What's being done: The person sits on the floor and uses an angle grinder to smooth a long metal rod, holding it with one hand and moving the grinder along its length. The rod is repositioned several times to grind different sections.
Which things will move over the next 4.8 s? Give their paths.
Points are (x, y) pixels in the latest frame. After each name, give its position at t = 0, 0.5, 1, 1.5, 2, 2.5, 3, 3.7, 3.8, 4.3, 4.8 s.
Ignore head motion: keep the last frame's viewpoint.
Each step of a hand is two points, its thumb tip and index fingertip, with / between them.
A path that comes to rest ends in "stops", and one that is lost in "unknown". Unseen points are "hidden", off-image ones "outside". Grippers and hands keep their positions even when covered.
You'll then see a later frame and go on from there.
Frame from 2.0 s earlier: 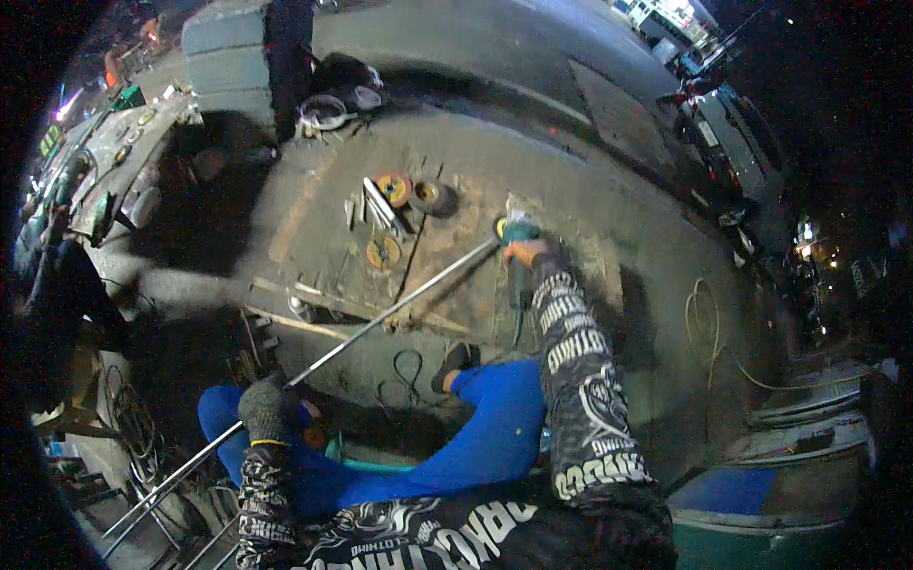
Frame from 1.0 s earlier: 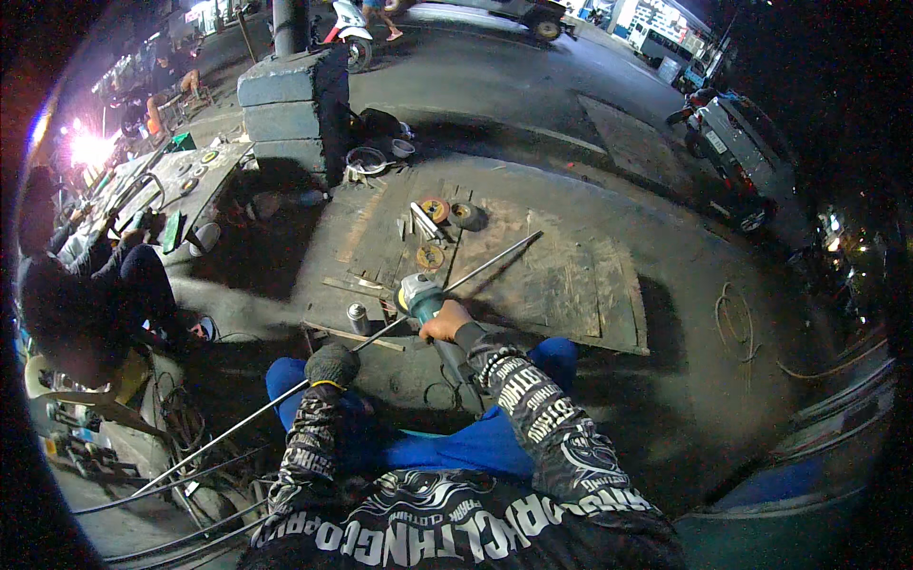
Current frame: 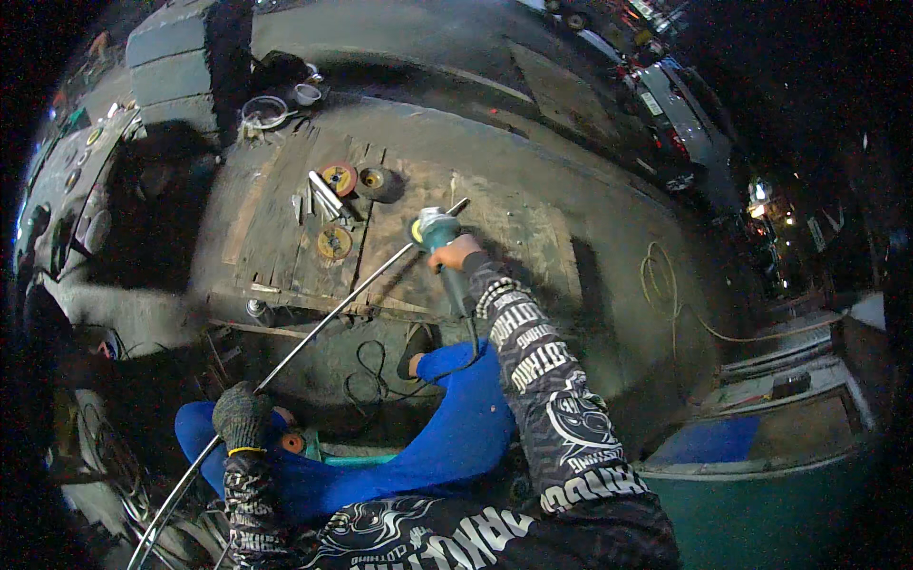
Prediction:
teal angle grinder: (444, 244) (495, 219) (495, 215) (468, 241) (387, 293) (363, 328) (427, 269) (495, 214) (492, 210) (465, 225) (397, 267)
long metal rod: (278, 370) (279, 400) (285, 409) (291, 380) (288, 356) (286, 357) (286, 360) (282, 393) (278, 396) (277, 382) (272, 368)
left hand: (260, 396)/(252, 394) (261, 419)/(253, 421) (284, 427)/(265, 425) (279, 398)/(274, 399) (275, 372)/(271, 377) (273, 376)/(268, 380) (272, 385)/(265, 383) (263, 417)/(246, 411) (261, 420)/(244, 413) (262, 403)/(253, 404) (263, 382)/(261, 385)
right hand: (427, 268)/(447, 260) (483, 233)/(481, 234) (482, 224)/(480, 226) (460, 260)/(472, 253) (380, 323)/(401, 301) (360, 359)/(374, 326) (420, 295)/(443, 282) (483, 233)/(481, 232) (479, 226)/(479, 226) (451, 247)/(458, 241) (393, 287)/(413, 275)

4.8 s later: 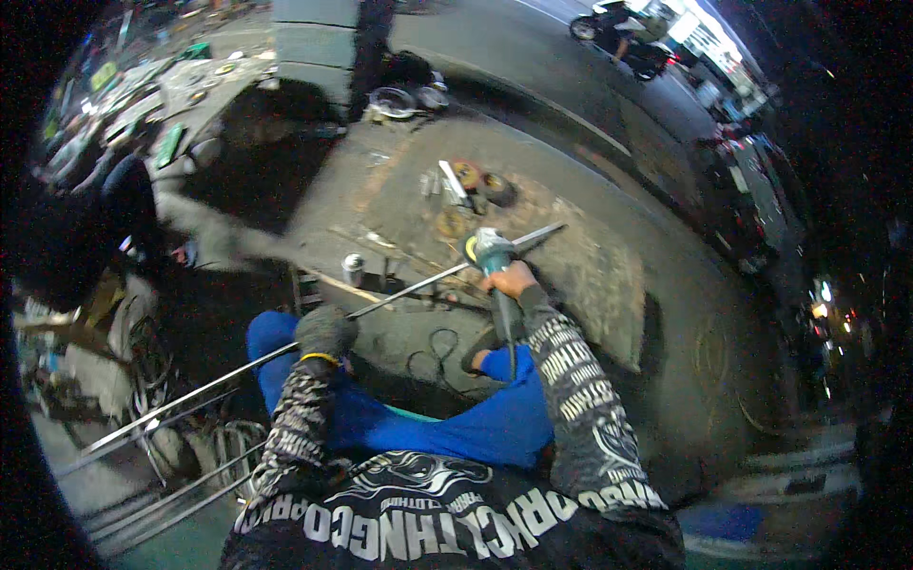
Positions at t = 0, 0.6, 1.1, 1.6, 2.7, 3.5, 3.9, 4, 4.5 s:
teal angle grinder: (498, 271) (469, 294) (504, 293) (566, 273) (598, 256) (522, 274) (477, 291) (472, 295) (510, 294)
long metal rod: (361, 313) (390, 307) (386, 317) (378, 335) (377, 346) (394, 311) (387, 305) (389, 306) (386, 316)
left hand: (348, 321)/(343, 325) (371, 318)/(364, 319) (371, 327)/(363, 329) (363, 352)/(354, 349) (361, 364)/(353, 359) (376, 320)/(369, 323) (370, 311)/(360, 314) (367, 312)/(359, 316) (368, 325)/(361, 328)
right hand: (490, 286)/(508, 283) (456, 316)/(475, 297) (494, 314)/(510, 302) (558, 293)/(564, 289) (582, 266)/(581, 268) (510, 292)/(520, 288) (463, 309)/(482, 292) (457, 314)/(479, 293) (497, 310)/(515, 299)

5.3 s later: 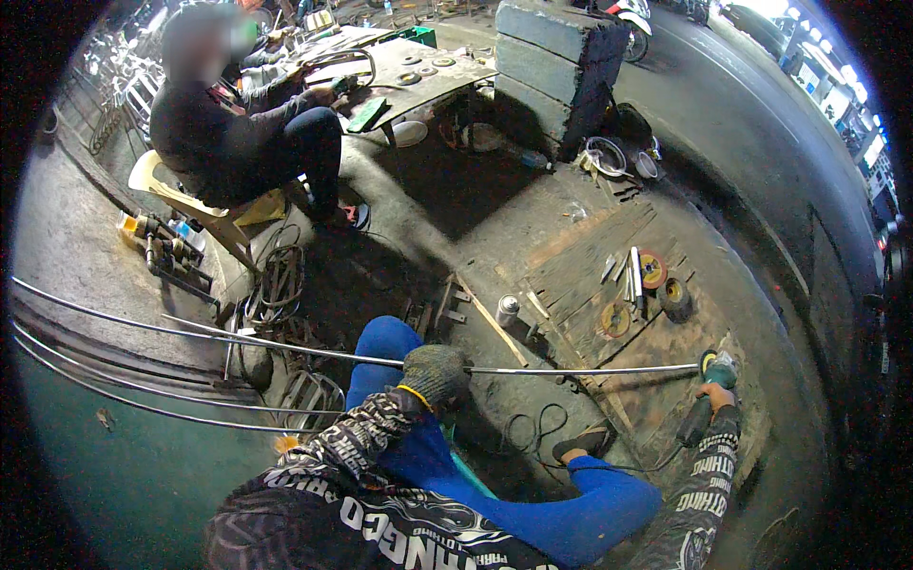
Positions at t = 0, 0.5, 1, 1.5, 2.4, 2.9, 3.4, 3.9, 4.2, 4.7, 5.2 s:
teal angle grinder: (716, 385) (726, 379) (703, 379) (646, 370) (596, 365) (652, 375) (690, 372) (717, 367) (719, 361) (714, 372) (661, 373)
long metal rod: (482, 370) (475, 372) (497, 361) (514, 348) (508, 340) (502, 351) (475, 345) (455, 346) (447, 347) (487, 362) (518, 352)
left hand: (459, 380)/(456, 373) (453, 382)/(449, 374) (474, 366)/(467, 363) (493, 350)/(485, 348) (488, 340)/(480, 338) (481, 354)/(474, 353) (452, 346)/(447, 337) (425, 337)/(420, 336) (419, 341)/(417, 335) (461, 363)/(459, 359) (497, 352)/(489, 352)
right hand: (701, 390)/(698, 390) (712, 383)/(712, 385) (684, 390)/(684, 389) (623, 379)/(649, 378) (572, 382)/(599, 373) (632, 395)/(646, 390) (671, 381)/(669, 380) (697, 375)/(695, 374) (700, 365)/(698, 365) (702, 381)/(697, 382) (642, 384)/(653, 383)

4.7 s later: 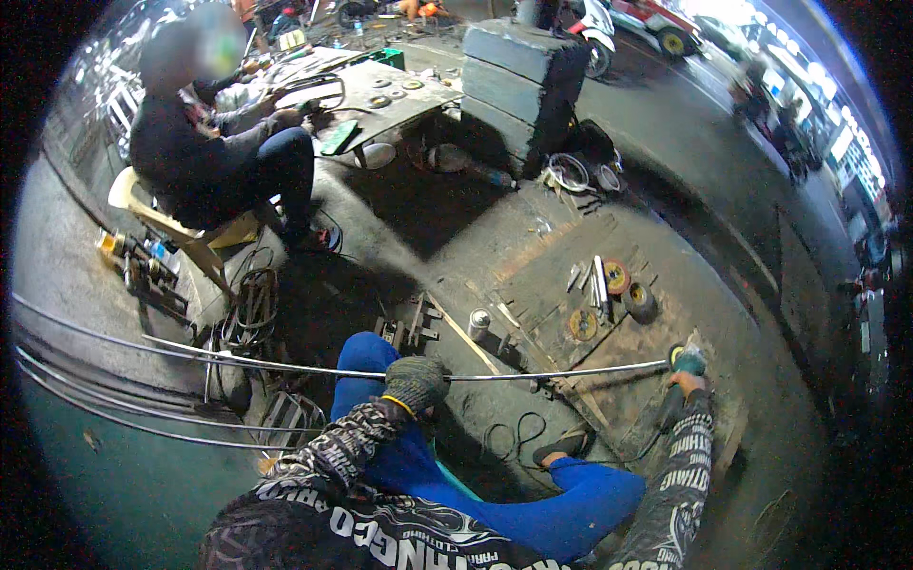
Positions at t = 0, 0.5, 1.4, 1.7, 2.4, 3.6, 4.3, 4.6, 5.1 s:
teal angle grinder: (686, 375) (633, 379) (572, 379) (608, 384) (677, 386) (643, 377) (568, 374) (550, 361) (592, 380)
long metal rod: (462, 378) (491, 367) (482, 360) (478, 366) (444, 378) (483, 367) (485, 355) (484, 345) (468, 352)
left hand: (436, 379)/(435, 375) (471, 367)/(463, 368) (462, 362)/(455, 358) (457, 367)/(446, 367) (426, 393)/(421, 379) (464, 369)/(453, 369) (465, 354)/(454, 350) (461, 347)/(454, 342) (448, 354)/(434, 351)
right hand: (675, 384)/(670, 386) (615, 391)/(626, 389) (552, 394)/(579, 383) (589, 400)/(610, 394) (663, 394)/(661, 394) (626, 389)/(639, 390) (550, 384)/(573, 378) (527, 377)/(559, 371) (571, 393)/(596, 391)

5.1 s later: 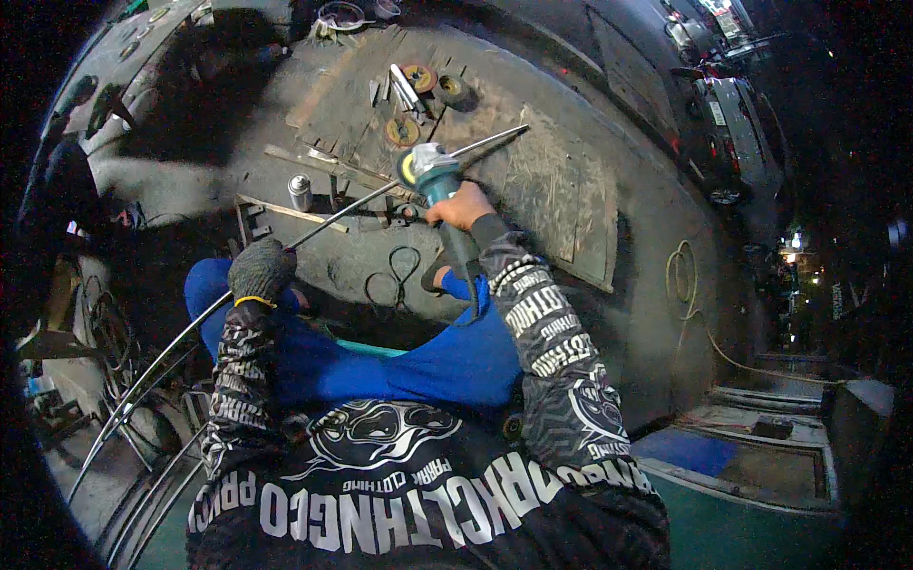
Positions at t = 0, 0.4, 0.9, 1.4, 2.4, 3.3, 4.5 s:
teal angle grinder: (445, 195) (518, 173) (564, 150) (536, 155) (369, 194) (510, 174) (524, 162)
long metal rod: (305, 237) (299, 267) (289, 288) (295, 272) (296, 219) (320, 253) (295, 266)
left hand: (287, 252)/(274, 258) (286, 287)/(271, 285) (273, 301)/(259, 301) (281, 291)/(270, 287) (277, 229)/(268, 236) (303, 269)/(294, 274) (280, 278)/(271, 275)
right hand: (430, 218)/(455, 204) (503, 193)/(500, 189) (551, 164)/(551, 164) (521, 171)/(526, 170) (356, 226)/(385, 203) (503, 191)/(503, 192) (509, 175)/(521, 173)

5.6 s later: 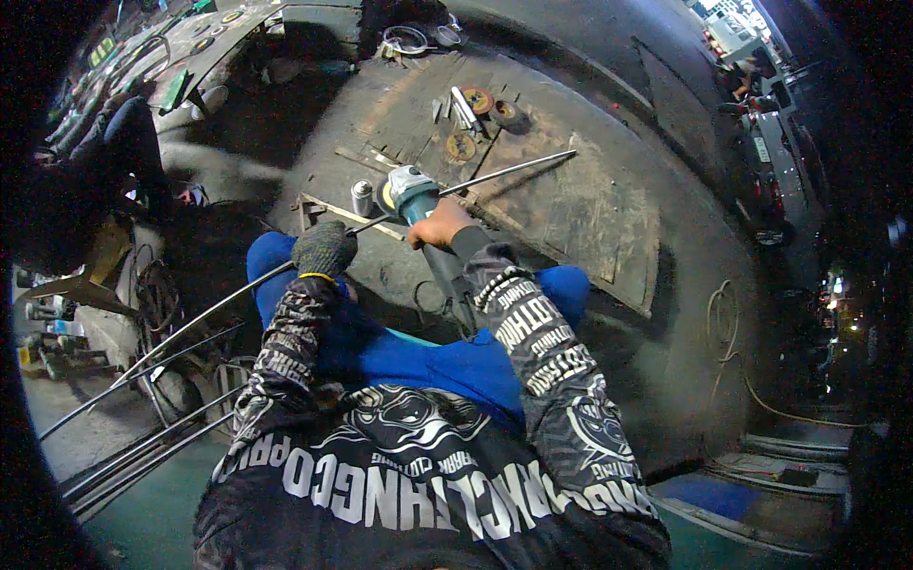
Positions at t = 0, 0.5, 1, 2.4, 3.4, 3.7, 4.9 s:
teal angle grinder: (425, 215) (491, 203) (562, 185) (546, 188) (497, 208) (565, 194) (556, 191)
long metal rod: (364, 227) (360, 236) (347, 257) (360, 249) (361, 238) (357, 253) (367, 247)
left hand: (348, 235)/(337, 237) (345, 246)/(332, 248) (329, 270)/(320, 265) (343, 260)/(333, 259) (345, 251)/(334, 251) (341, 266)/(329, 264) (349, 257)/(342, 257)
right hand: (413, 241)/(440, 226) (475, 228)/(496, 216) (546, 205)/(548, 200) (531, 207)/(546, 203) (484, 230)/(508, 217) (551, 218)/(549, 212) (542, 202)/(547, 203)

